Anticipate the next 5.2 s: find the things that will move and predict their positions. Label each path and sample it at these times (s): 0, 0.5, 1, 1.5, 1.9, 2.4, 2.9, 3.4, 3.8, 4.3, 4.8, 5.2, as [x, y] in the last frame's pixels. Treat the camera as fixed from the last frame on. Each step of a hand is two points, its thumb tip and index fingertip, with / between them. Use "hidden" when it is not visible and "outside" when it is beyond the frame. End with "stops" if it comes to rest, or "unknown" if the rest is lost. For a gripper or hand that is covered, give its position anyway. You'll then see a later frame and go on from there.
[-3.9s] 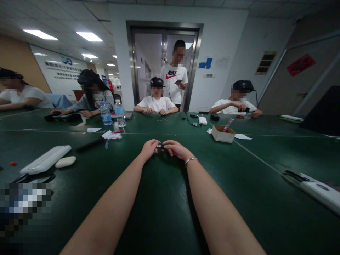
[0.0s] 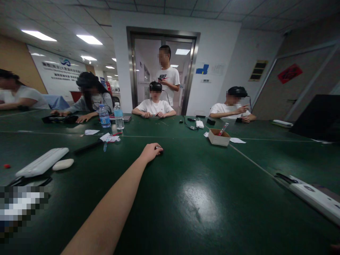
left hand: [162, 149]/[162, 149] [161, 149]/[161, 150] [154, 142]/[155, 144] [156, 143]/[156, 143] [157, 144]/[155, 146] [156, 144]/[155, 147] [156, 144]/[155, 147] [157, 144]/[155, 146] [157, 144]/[156, 143] [155, 144]/[157, 145] stops

